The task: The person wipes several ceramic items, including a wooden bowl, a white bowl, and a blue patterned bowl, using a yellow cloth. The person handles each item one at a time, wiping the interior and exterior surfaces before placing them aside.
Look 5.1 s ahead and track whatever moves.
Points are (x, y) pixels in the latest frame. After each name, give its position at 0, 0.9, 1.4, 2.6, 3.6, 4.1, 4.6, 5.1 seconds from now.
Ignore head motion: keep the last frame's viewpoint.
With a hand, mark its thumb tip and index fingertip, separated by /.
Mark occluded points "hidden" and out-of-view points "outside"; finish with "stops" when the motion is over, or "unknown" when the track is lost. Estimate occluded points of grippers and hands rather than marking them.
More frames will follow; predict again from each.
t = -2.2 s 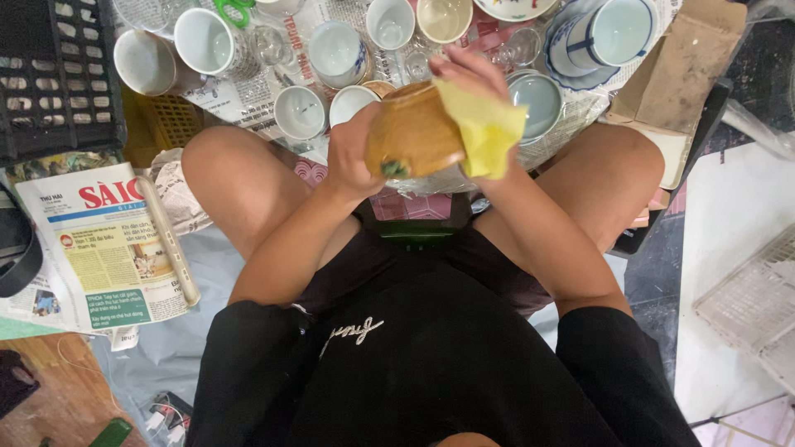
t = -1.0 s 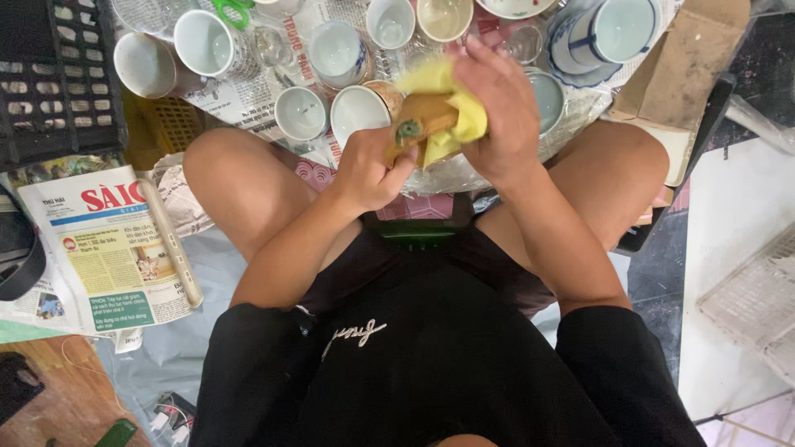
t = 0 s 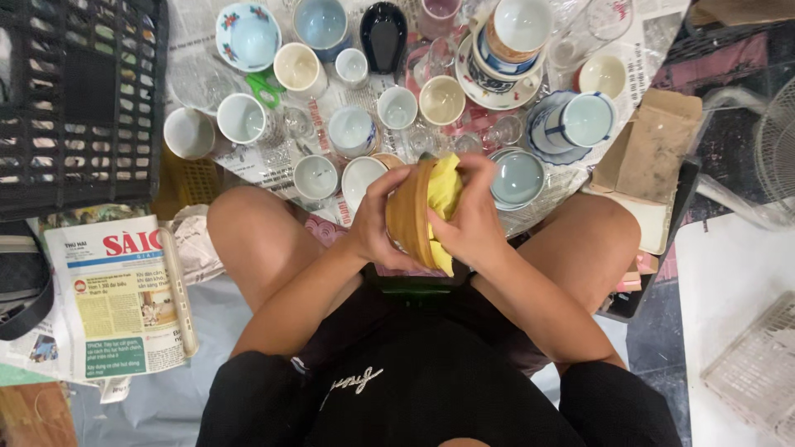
wooden bowl: (412, 214) (413, 213) (385, 176) (404, 168) (392, 179) (428, 166) (417, 165) (419, 173)
yellow cloth: (442, 205) (411, 216) (408, 213) (447, 164) (427, 160) (456, 153) (451, 154) (460, 144)
left hand: (428, 270)/(404, 172) (366, 208)/(424, 183) (343, 186)/(387, 161) (358, 174)/(398, 153) (396, 217)/(374, 143) (405, 187)/(404, 158) (386, 176)/(391, 158) (405, 178)/(396, 161)
right hand: (422, 204)/(458, 161) (430, 224)/(411, 205) (419, 219)/(411, 199) (459, 167)/(445, 148) (435, 169)/(435, 141) (455, 169)/(468, 167) (444, 165)/(464, 168) (440, 164)/(465, 161)

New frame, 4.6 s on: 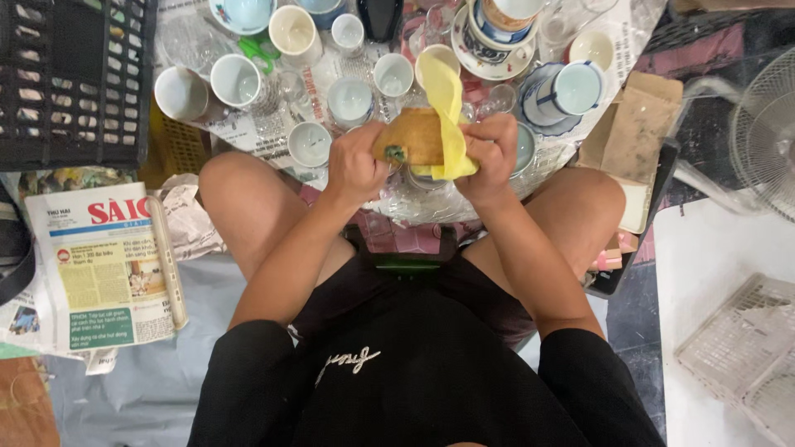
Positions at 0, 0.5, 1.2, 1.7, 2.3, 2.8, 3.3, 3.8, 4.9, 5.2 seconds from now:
wooden bowl: (414, 138) (414, 145) (155, 77) outside outside outside stops
yellow cloth: (450, 124) (457, 115) (425, 154) (419, 175) (413, 178) (437, 145) (464, 84) (450, 87) (442, 95) (437, 102)
blue-patterned white ceramic lid: (348, 144) (348, 144) (348, 144) (348, 144) (348, 144) (348, 144) (348, 144) (344, 138) (341, 78) (313, 96)
left hand: (382, 151)/(386, 132) (402, 151)/(393, 134) (253, 63)/(276, 61) outside outside outside (332, 151)/(317, 103) (358, 185)/(348, 155) (289, 64)/(307, 42) (271, 77)/(322, 67)
right hand: (442, 137)/(463, 138) (437, 137)/(463, 132) (418, 155)/(423, 133) (415, 172)/(408, 157) (408, 181)/(412, 156) (439, 141)/(441, 114) (467, 103)/(470, 84) (457, 100)/(456, 81) (458, 108)/(456, 81) (458, 112)/(445, 110)

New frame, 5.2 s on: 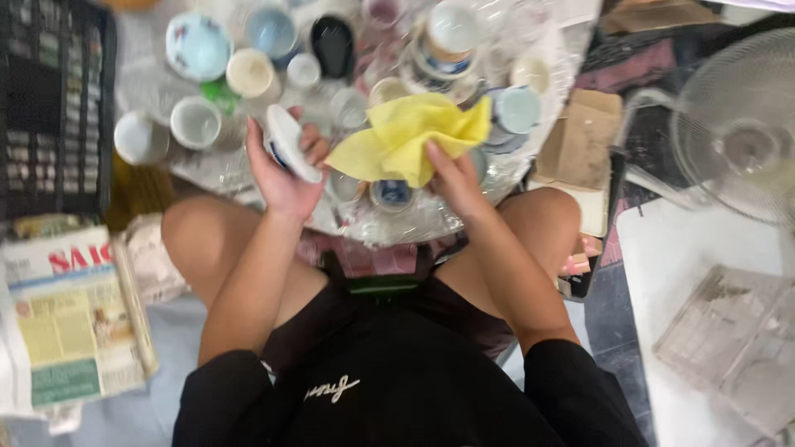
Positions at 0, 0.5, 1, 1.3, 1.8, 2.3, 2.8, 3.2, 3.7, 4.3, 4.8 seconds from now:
yellow cloth: (410, 139) (395, 158) (359, 171) (321, 217) (343, 181) (344, 207) (350, 191) (348, 200) (353, 190) (418, 159) (409, 154)
blue-patterned white ceramic lid: (291, 144) (353, 169) (351, 179) (333, 178) (342, 166) (355, 172) (362, 176) (333, 174) (361, 162) (325, 170) (349, 183)
left hand: (248, 126)/(298, 115) (341, 143)/(369, 135) (342, 148)/(372, 148) (319, 147)/(351, 145) (297, 150)/(360, 139) (317, 162)/(375, 159) (335, 176)/(375, 166) (299, 166)/(353, 147) (337, 168)/(374, 155) (310, 192)/(344, 126) (336, 213)/(357, 151)
right hand: (430, 148)/(419, 146) (391, 180)/(395, 147) (369, 199)/(365, 165) (336, 245)/(319, 214) (346, 217)/(344, 161) (356, 241)/(337, 200) (354, 222)/(343, 176) (357, 234)/(335, 197) (361, 241)/(341, 193) (459, 141)/(420, 115) (443, 145)/(416, 117)

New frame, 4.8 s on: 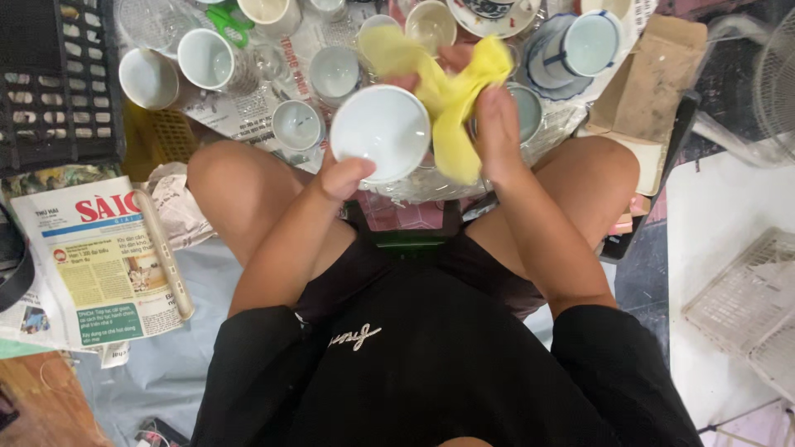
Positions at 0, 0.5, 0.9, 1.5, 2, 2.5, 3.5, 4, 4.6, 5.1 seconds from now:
yellow cloth: (450, 99) (451, 110) (491, 57) (419, 141) (437, 171) (428, 155) (433, 171) (436, 183) (436, 148) (445, 145)
blue-patterned white ceramic lid: (380, 134) (382, 127) (352, 108) (393, 151) (407, 150) (403, 138) (399, 169) (404, 175) (406, 134) (419, 138)
left hand: (365, 167)/(390, 95) (371, 158)/(382, 114) (354, 128)/(357, 86) (397, 139)/(404, 109) (414, 155)/(395, 148) (393, 126)/(395, 137) (395, 191)/(383, 174) (399, 181)/(399, 170) (404, 149)/(421, 131) (401, 153)/(389, 140)
right hand: (491, 88)/(460, 53) (419, 157)/(435, 108) (531, 81)/(519, 53) (420, 145)/(418, 95) (448, 140)/(448, 130) (437, 118)/(438, 124) (435, 162)/(443, 140) (443, 160)/(461, 154) (456, 124)/(445, 127) (441, 130)/(461, 116)

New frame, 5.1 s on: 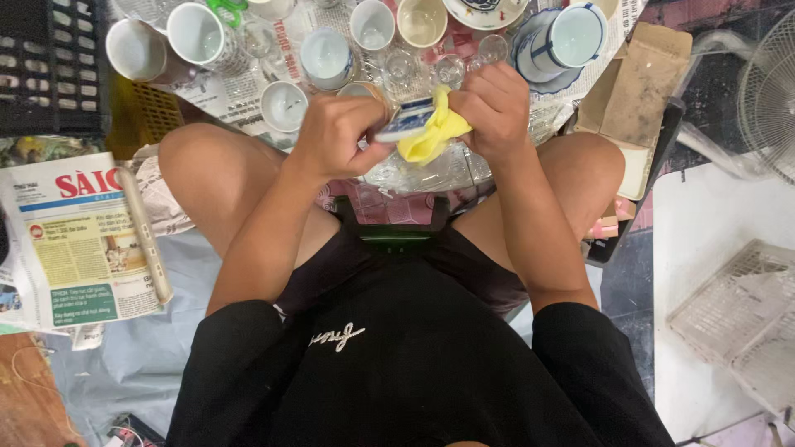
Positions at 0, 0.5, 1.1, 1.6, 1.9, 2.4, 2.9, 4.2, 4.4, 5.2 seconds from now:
yellow cloth: (435, 129) (413, 136) (449, 153) (421, 162) (423, 155) (414, 138) (418, 151) (424, 121) (437, 140) (423, 127)
blue-patterned white ceramic lid: (407, 122) (385, 112) (415, 145) (402, 152) (397, 148) (381, 140) (398, 128) (384, 116) (389, 140) (402, 105)
left hand: (389, 137)/(376, 124) (381, 131)/(389, 111) (392, 151)/(385, 147) (397, 167)/(372, 152) (398, 158)/(389, 142) (378, 124)/(364, 132) (371, 123)/(364, 127) (368, 119)/(362, 111) (383, 144)/(372, 130) (370, 117)/(386, 112)
right hand: (430, 114)/(451, 99) (433, 121)/(436, 96) (457, 122)/(465, 100) (437, 145)/(436, 122) (430, 143)/(428, 121) (427, 118)/(421, 116) (429, 127)/(419, 114) (430, 121)/(436, 104) (445, 140)/(454, 119) (410, 122)/(402, 116)

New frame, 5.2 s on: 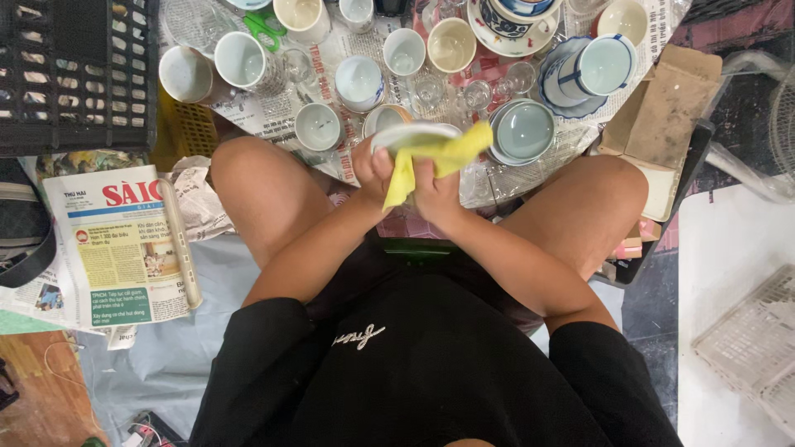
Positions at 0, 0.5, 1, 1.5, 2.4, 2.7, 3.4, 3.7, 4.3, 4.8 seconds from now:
yellow cloth: (432, 156) (449, 121) (435, 120) (419, 170) (509, 144) (500, 142) (431, 139) (425, 147) (406, 151) (416, 121)
blue-patterned white ceramic lid: (414, 137) (422, 118) (410, 136) (405, 149) (306, 80) (318, 91) (406, 144) (406, 159) (394, 158) (409, 134)
left hand: (383, 147)/(399, 143) (408, 135)/(406, 135) (408, 150)/(397, 154) (402, 159)/(398, 148) (339, 103)/(341, 135) (344, 104)/(348, 142) (404, 159)/(400, 157) (406, 159)/(396, 155) (389, 157)/(381, 159) (386, 139)/(397, 126)
right hand: (421, 152)/(414, 146) (438, 121)/(493, 86) (435, 126)/(435, 123) (428, 140)/(425, 123) (557, 81)/(498, 79) (553, 92)/(498, 84) (454, 183)/(462, 163) (435, 162)/(434, 137) (435, 156)/(428, 126) (446, 145)/(448, 135)

